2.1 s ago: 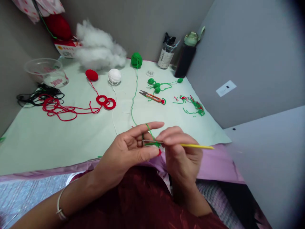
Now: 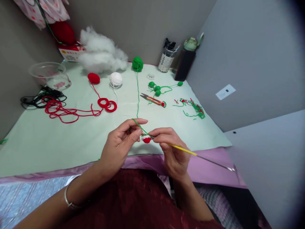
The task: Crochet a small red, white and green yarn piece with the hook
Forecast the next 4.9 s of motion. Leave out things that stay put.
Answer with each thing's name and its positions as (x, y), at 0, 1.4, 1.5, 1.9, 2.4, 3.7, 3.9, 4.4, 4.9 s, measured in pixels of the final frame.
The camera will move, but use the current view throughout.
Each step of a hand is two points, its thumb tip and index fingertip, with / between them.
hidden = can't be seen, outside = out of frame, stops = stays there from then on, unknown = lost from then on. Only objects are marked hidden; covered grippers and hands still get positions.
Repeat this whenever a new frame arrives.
yellow-handled crochet hook: (183, 149) (178, 153) (178, 149) (171, 158) (179, 149) (180, 147) (180, 132) (178, 130) (186, 147)
left hand: (142, 128)/(147, 122) (149, 135)/(149, 125) (149, 134)/(149, 125) (147, 134)/(150, 126) (149, 133)/(151, 122) (149, 133)/(152, 124) (148, 133)/(150, 126) (150, 138)/(153, 127) (150, 138)/(151, 126)
right hand: (160, 142)/(150, 142) (158, 140)/(150, 138) (157, 138)/(150, 137) (152, 139)/(148, 135) (157, 140)/(153, 138) (161, 137)/(154, 134) (169, 131)/(161, 132) (168, 130)/(160, 133) (166, 142)/(156, 141)

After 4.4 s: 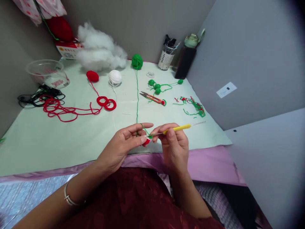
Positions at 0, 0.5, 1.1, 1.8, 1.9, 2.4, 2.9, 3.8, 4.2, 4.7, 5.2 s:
yellow-handled crochet hook: (178, 128) (187, 145) (188, 140) (178, 133) (175, 135) (180, 127) (184, 149) (160, 156) (180, 143) (177, 135) (180, 129)
right hand: (168, 128)/(160, 132) (166, 141)/(156, 139) (169, 135)/(159, 135) (163, 130)/(156, 130) (158, 131)/(153, 130) (172, 126)/(162, 132) (163, 142)/(154, 138) (149, 139)/(144, 132) (161, 135)/(154, 133) (161, 132)/(155, 132) (169, 130)/(161, 134)

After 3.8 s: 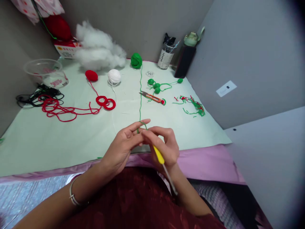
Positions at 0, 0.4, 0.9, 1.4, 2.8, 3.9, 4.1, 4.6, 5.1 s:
yellow-handled crochet hook: (160, 156) (180, 143) (177, 135) (180, 128) (165, 156) (179, 132) (178, 129) (187, 144) (189, 145)
left hand: (150, 132)/(150, 120) (150, 134)/(155, 123) (151, 138)/(153, 125) (149, 138)/(152, 126) (151, 134)/(154, 123) (152, 136)/(153, 124) (151, 135)/(153, 124) (150, 136)/(149, 124) (147, 133)/(150, 121)
right hand: (149, 138)/(144, 132) (161, 135)/(154, 132) (161, 132)/(155, 131) (169, 129)/(161, 133) (150, 140)/(144, 134) (164, 130)/(157, 131) (168, 128)/(160, 131) (166, 139)/(156, 138) (168, 138)/(158, 136)

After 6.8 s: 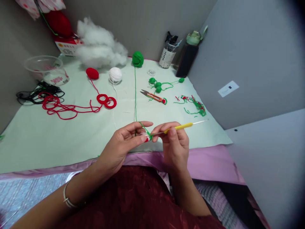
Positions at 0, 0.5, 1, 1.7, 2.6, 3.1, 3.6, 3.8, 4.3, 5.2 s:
yellow-handled crochet hook: (180, 127) (179, 154) (171, 163) (163, 172) (189, 143) (190, 141) (182, 133) (180, 135) (180, 143) (183, 146)
red, white and green crochet piece with working yarn: (148, 138) (147, 135) (146, 135) (147, 136) (149, 140) (148, 139) (151, 140) (151, 138) (144, 137) (144, 132)
left hand: (150, 135)/(152, 125) (149, 134)/(147, 120) (150, 132)/(148, 117) (148, 132)/(152, 121) (149, 133)/(150, 122) (149, 135)/(149, 120) (151, 138)/(153, 122) (152, 136)/(151, 120) (145, 125)/(148, 120) (135, 126)/(134, 118)
right hand: (171, 127)/(162, 131) (156, 144)/(148, 139) (152, 146)/(146, 139) (150, 147)/(143, 143) (168, 139)/(159, 137) (171, 138)/(161, 137) (166, 133)/(158, 135) (168, 132)/(161, 131) (164, 137)/(157, 134) (167, 139)/(159, 136)

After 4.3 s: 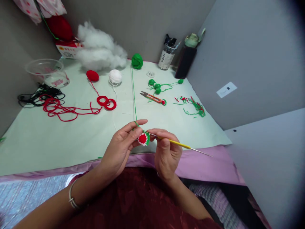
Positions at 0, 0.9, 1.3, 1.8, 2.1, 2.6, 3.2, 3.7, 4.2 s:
yellow-handled crochet hook: (179, 144) (181, 147) (182, 160) (180, 141) (157, 159) (177, 135) (185, 140) (176, 134) (180, 129)
red, white and green crochet piece with working yarn: (143, 138) (144, 134) (142, 135) (146, 136) (148, 134) (149, 137) (146, 137) (149, 136) (152, 132)
left hand: (144, 126)/(147, 121) (135, 128)/(134, 120) (143, 124)/(149, 126) (148, 132)/(148, 119) (151, 133)/(152, 122) (150, 136)/(151, 123) (147, 134)/(148, 124) (150, 136)/(151, 124) (149, 130)/(141, 112)
right hand: (163, 138)/(156, 135) (166, 140)/(158, 138) (162, 148)/(153, 143) (163, 137)/(156, 135) (147, 140)/(145, 134) (159, 131)/(153, 130) (167, 137)/(158, 137) (161, 132)/(155, 133) (161, 124)/(152, 126)

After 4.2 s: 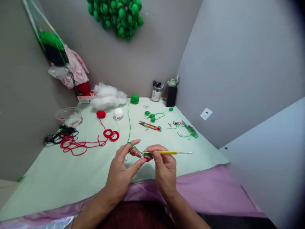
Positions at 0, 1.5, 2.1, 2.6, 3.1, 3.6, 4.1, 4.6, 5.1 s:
yellow-handled crochet hook: (167, 153) (125, 137) (119, 137) (117, 134) (118, 133) (118, 131) (118, 131) (121, 130) (116, 132)
red, white and green crochet piece with working yarn: (148, 157) hidden (122, 130) (127, 127) (121, 128) (118, 126) (118, 126) (119, 126) (115, 124)
orange thread snips: (149, 125) (149, 125) (149, 125) (149, 125) (149, 125) (145, 120) (126, 124) (126, 121) (138, 120)
left hand: (145, 156)/(139, 141) (123, 116)/(127, 120) (123, 121)/(126, 124) (126, 123)/(123, 130) (124, 122)/(121, 127) (121, 119)/(118, 124) (121, 121)/(119, 125) (122, 119)/(121, 125) (117, 121)/(116, 121)
right hand: (153, 149)/(147, 152) (124, 129)/(113, 124) (123, 128)/(125, 131) (130, 124)/(130, 127) (132, 123)/(132, 126) (148, 121)/(144, 121) (126, 122)/(128, 132) (125, 121)/(123, 130) (140, 123)/(140, 119)

